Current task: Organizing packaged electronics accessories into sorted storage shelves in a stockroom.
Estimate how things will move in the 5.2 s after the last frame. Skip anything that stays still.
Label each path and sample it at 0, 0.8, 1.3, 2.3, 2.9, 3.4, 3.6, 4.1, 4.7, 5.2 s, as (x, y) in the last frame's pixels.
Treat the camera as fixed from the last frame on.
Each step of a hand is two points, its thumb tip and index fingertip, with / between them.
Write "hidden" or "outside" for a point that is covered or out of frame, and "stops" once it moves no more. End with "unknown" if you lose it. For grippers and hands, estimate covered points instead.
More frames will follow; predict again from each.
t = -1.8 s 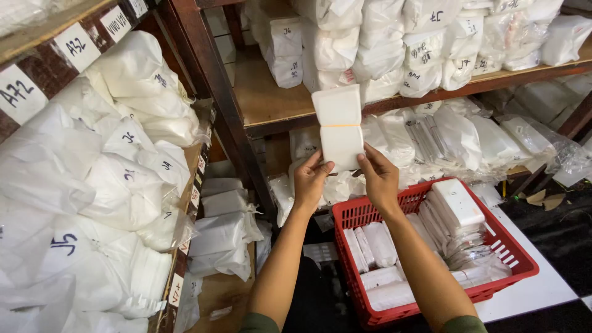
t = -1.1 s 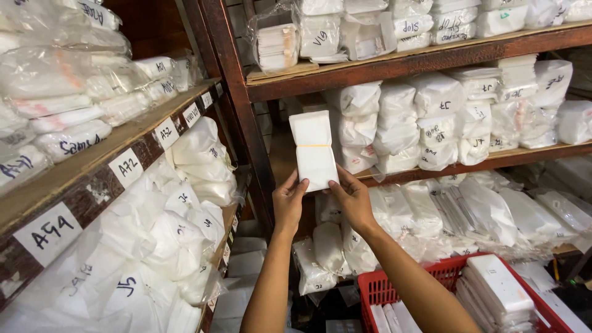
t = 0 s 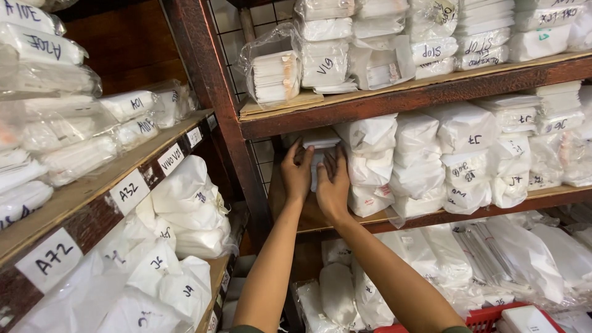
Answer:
white bundle with yellow rubber band: (320, 141) (316, 138) (314, 136) (323, 158) stops
left hand: (313, 149)/(301, 138) (310, 151)/(308, 160) (314, 159)/(300, 140) (347, 232)/(337, 204) (400, 272)/(391, 245) (423, 326)/(412, 301) outside/(417, 311) outside outside outside
right hand: (320, 168)/(339, 148) (304, 143)/(310, 147) (314, 152)/(323, 144) (360, 227)/(368, 194) (405, 267)/(415, 238) (429, 326)/(438, 301) outside/(437, 312) outside outside outside

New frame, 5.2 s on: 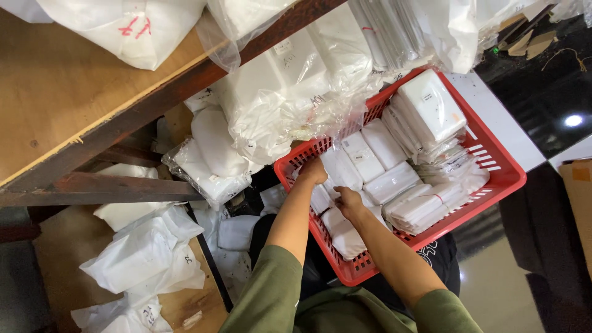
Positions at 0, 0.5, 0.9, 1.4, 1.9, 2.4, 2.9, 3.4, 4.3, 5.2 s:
white pack in clear plastic wrap: (340, 169) (341, 169) (337, 168) (329, 170) (339, 170) (349, 171) (352, 160) (292, 195) outside outside
left hand: (320, 174)/(317, 166) (320, 175)/(318, 169) (329, 169)/(318, 166) (326, 181)/(321, 174) (346, 191)/(326, 172) (349, 199)/(330, 174) (348, 208)/(319, 169) (305, 270)/(242, 222) outside outside
right hand: (334, 186)/(342, 192) (332, 203)/(341, 188) (332, 191)/(346, 190) (337, 198)/(344, 187) (338, 205)/(346, 188) (356, 199)/(357, 186) (360, 201)/(389, 169) (324, 232)/(349, 200) outside outside

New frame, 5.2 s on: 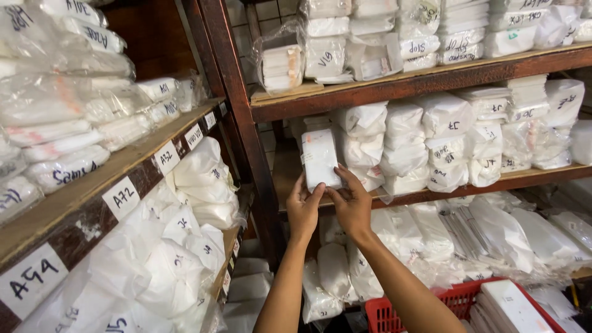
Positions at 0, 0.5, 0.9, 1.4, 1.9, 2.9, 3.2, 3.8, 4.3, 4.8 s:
white pack in clear plastic wrap: (320, 160) (313, 128) (309, 117) hidden hidden (314, 107) (314, 107) (314, 107) (314, 107) hidden
left hand: (324, 183)/(307, 169) (316, 143)/(298, 133) (309, 117)/(300, 113) (304, 112)/(300, 106) (299, 119)/(298, 114) (302, 148)/(296, 134) (308, 170)/(299, 153) (333, 193)/(324, 172) (358, 204)/(351, 182) (380, 229)/(374, 209)
right hand: (325, 189)/(336, 169) (320, 147)/(326, 129) (315, 114)/(322, 104) (311, 127)/(310, 117) (314, 131)/(314, 132) (311, 152)/(310, 134) (322, 168)/(322, 149) (339, 188)/(341, 166) (366, 199)/(369, 177) (388, 228)/(391, 206)

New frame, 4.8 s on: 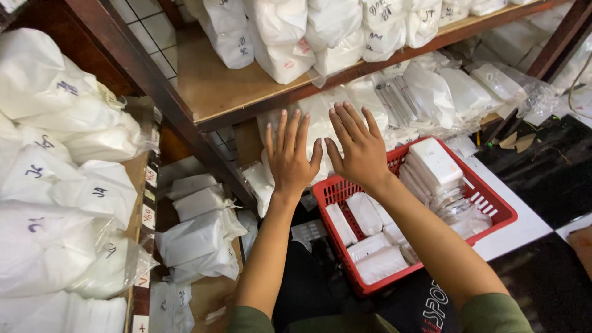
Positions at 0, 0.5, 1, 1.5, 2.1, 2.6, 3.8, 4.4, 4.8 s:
thick pack in white plastic bag: (364, 214) (364, 214) (364, 214) (364, 214) (357, 209) (357, 210) (358, 210) (366, 198) (367, 184)
left hand: (319, 138)/(309, 115) (343, 172)/(336, 154) (352, 184)/(348, 167) (354, 208)/(352, 191) (362, 219)/(357, 220) (366, 211)/(345, 211) (365, 200)/(356, 216) (373, 194)/(351, 200) (370, 189)/(355, 185)
right hand: (327, 135)/(328, 109) (348, 167)/(351, 147) (355, 182)/(360, 166) (363, 204)/(369, 192) (366, 226)/(368, 217) (373, 215)/(374, 212) (367, 192)/(373, 209) (374, 197)/(376, 196) (372, 188)/(377, 185)

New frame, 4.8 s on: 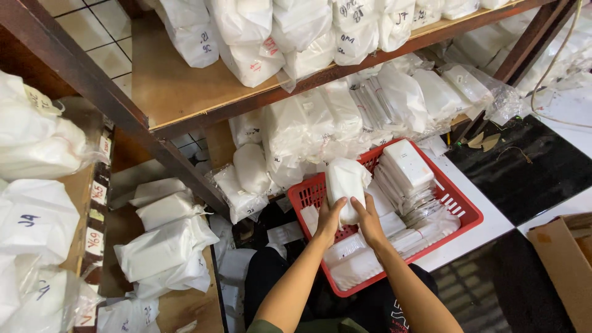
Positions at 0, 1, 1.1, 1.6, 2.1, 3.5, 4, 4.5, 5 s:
thick pack in white plastic bag: (347, 190) (342, 184) (341, 183) (337, 183) (335, 172) (210, 90) (217, 95) (209, 75) (203, 75)
left hand: (349, 198)/(335, 192) (343, 203)/(328, 178) (343, 203)/(326, 178) (349, 205)/(314, 177) (336, 206)/(317, 172) (234, 108)/(186, 88) (242, 128)/(177, 73) (217, 102)/(180, 74) (212, 108)/(188, 88)
right hand: (352, 196)/(357, 191) (366, 163)/(367, 149) (363, 161)/(362, 150) (366, 170)/(354, 171) (344, 179)/(346, 164) (231, 123)/(239, 86) (251, 122)/(218, 87) (241, 103)/(216, 59) (219, 112)/(202, 66)

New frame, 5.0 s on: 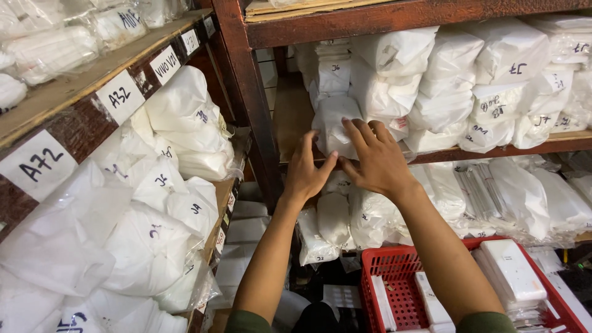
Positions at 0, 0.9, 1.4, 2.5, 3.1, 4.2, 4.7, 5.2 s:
thick pack in white plastic bag: (339, 127) (340, 115) (343, 116) (338, 141) stops
slim bundle of white packets: (383, 302) (383, 302) (383, 302) (383, 302) (383, 302) (366, 289) (373, 289) (375, 291)
left hand: (336, 155)/(319, 133) (339, 132)/(327, 111) (345, 152)/(346, 121) (405, 205)/(401, 175) (408, 258)/(408, 235) (382, 300)/(378, 294) (369, 305)/(383, 298) (369, 310)/(382, 301)
right hand: (340, 159)/(343, 121) (336, 154)/(346, 123) (344, 164)/(352, 130) (415, 206)/(430, 182) (410, 261)/(421, 242) (378, 322)/(380, 308) (379, 316)/(385, 304) (376, 315)/(393, 306)

